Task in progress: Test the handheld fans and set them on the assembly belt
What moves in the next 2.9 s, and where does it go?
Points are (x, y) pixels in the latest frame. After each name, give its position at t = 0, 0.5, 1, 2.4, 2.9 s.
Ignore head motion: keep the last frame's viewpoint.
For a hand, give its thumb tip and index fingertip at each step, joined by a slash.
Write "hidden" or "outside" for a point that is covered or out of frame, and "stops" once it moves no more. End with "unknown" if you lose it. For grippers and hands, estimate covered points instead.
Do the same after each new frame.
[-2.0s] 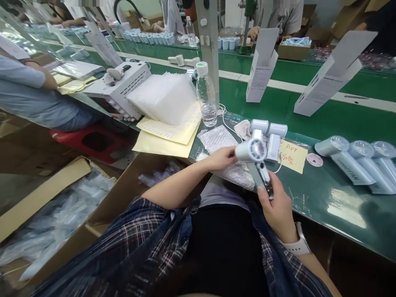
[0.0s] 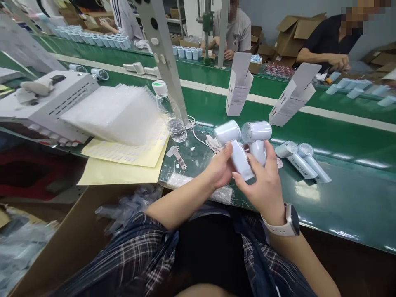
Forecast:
light blue handheld fan: (235, 147) (221, 133) (213, 137) (205, 138) (202, 138)
light blue handheld fan: (257, 140) (234, 127) (225, 127) (221, 129) (221, 129)
white charging cable: (201, 140) (235, 180) (216, 177) (221, 176) (220, 176)
left hand: (230, 143)/(248, 150) (212, 128)/(230, 138) (200, 133)/(224, 144) (186, 131)/(216, 148) (184, 133)/(215, 150)
right hand: (235, 174)/(242, 157) (244, 163)/(246, 166) (228, 165)/(228, 177) (233, 169)/(234, 179) (231, 175)/(233, 186)

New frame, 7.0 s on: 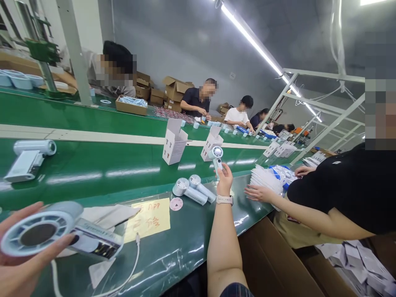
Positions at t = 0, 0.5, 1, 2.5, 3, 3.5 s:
light blue handheld fan: (62, 233) (44, 240) (91, 225) (93, 250) stops
light blue handheld fan: (217, 160) (217, 158) (218, 158) (160, 188) (166, 190) (152, 194)
left hand: (224, 164)/(231, 171) (233, 165)/(230, 172) (221, 177)/(215, 174) unknown
right hand: (246, 180)/(245, 175) (263, 170)/(260, 163) (213, 170)/(213, 163) (153, 218)/(153, 196) (160, 221)/(155, 192) (138, 237)/(147, 202)

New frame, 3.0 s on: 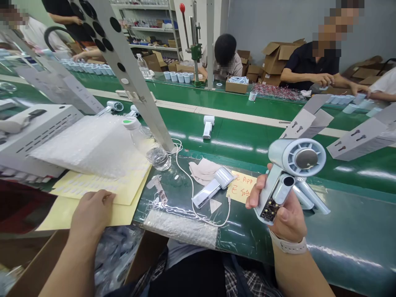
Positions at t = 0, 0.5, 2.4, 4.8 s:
light blue handheld fan: (287, 176) (268, 172) (270, 203) hidden
light blue handheld fan: (208, 126) (208, 126) (208, 126) (237, 133)
left hand: (114, 190)/(111, 197) (158, 177)/(154, 181) unknown
right hand: (278, 207)/(271, 171) (254, 207)/(259, 177) (266, 207)/(262, 199) (227, 145)/(231, 140)

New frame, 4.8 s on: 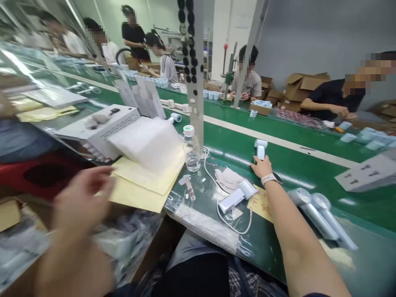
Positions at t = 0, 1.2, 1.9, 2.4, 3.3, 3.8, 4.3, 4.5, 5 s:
light blue handheld fan: (238, 196) (233, 182) (232, 182) (222, 180) (255, 196) (256, 186) (253, 187) stops
light blue handheld fan: (261, 149) (248, 180) (240, 176) (238, 176) (271, 179) (317, 208) (295, 202) (291, 200) (284, 200)
white charging cable: (232, 229) (229, 234) (226, 238) (232, 229) (250, 227) stops
right hand: (250, 159)/(254, 155) (239, 217)/(237, 219) (241, 215)/(234, 227) (241, 215)/(238, 231) (257, 207)/(257, 193) (283, 209)/(283, 204) (278, 213)/(274, 205) (277, 211)/(272, 203) (273, 212)/(270, 205)

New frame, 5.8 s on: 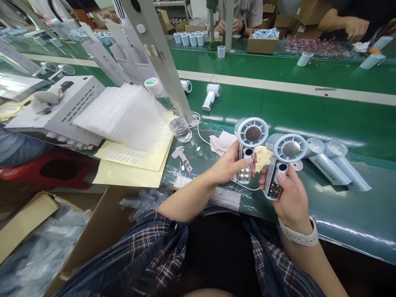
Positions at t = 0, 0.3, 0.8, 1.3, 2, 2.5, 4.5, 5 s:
light blue handheld fan: (249, 148) (250, 148) (257, 153) (258, 158) (266, 159) (264, 159) (221, 148) (344, 155)
light blue handheld fan: (282, 162) (284, 161) (284, 166) (288, 169) (295, 168) (291, 170) hidden (367, 166)
left hand: (258, 161)/(252, 151) (260, 161)/(249, 149) (247, 154)/(243, 151) (259, 170)/(261, 165) (255, 170)/(250, 155) (257, 162)/(250, 155) (237, 164)/(236, 122) (284, 166)/(286, 133)
right hand: (275, 169)/(270, 164) (278, 168)/(272, 163) (292, 168)/(274, 163) (294, 163)/(274, 168) (302, 165)/(298, 156) (296, 165)/(290, 158) unknown

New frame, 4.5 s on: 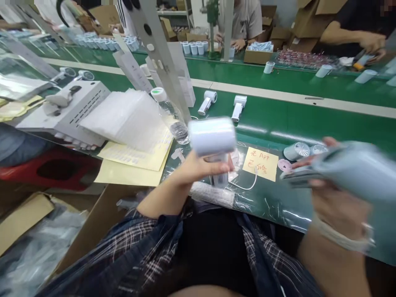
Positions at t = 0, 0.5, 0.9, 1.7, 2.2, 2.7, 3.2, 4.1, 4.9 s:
light blue handheld fan: (212, 147) (336, 156) (341, 158) (350, 164) stops
light blue handheld fan: hidden (349, 167) (362, 171) (395, 183) stops
light blue handheld fan: (207, 101) (207, 101) (215, 98) (239, 116) (222, 132) (207, 133) (204, 134) (251, 152) (267, 146)
light blue handheld fan: (239, 107) (239, 107) (239, 107) (249, 103) (252, 129) (239, 127) (234, 131) (272, 135) (291, 162)
white charging cable: (243, 187) (243, 187) (243, 187) (239, 191) (224, 186) (211, 186) (217, 183) (201, 140) (201, 140)
left hand: (228, 163)/(229, 127) (272, 166)/(275, 137) (222, 105)/(217, 101) (245, 109)/(246, 114) (218, 117)/(243, 141) (206, 137)/(238, 149) (193, 127)/(227, 147) (247, 166)/(252, 162) (263, 168)/(258, 154)

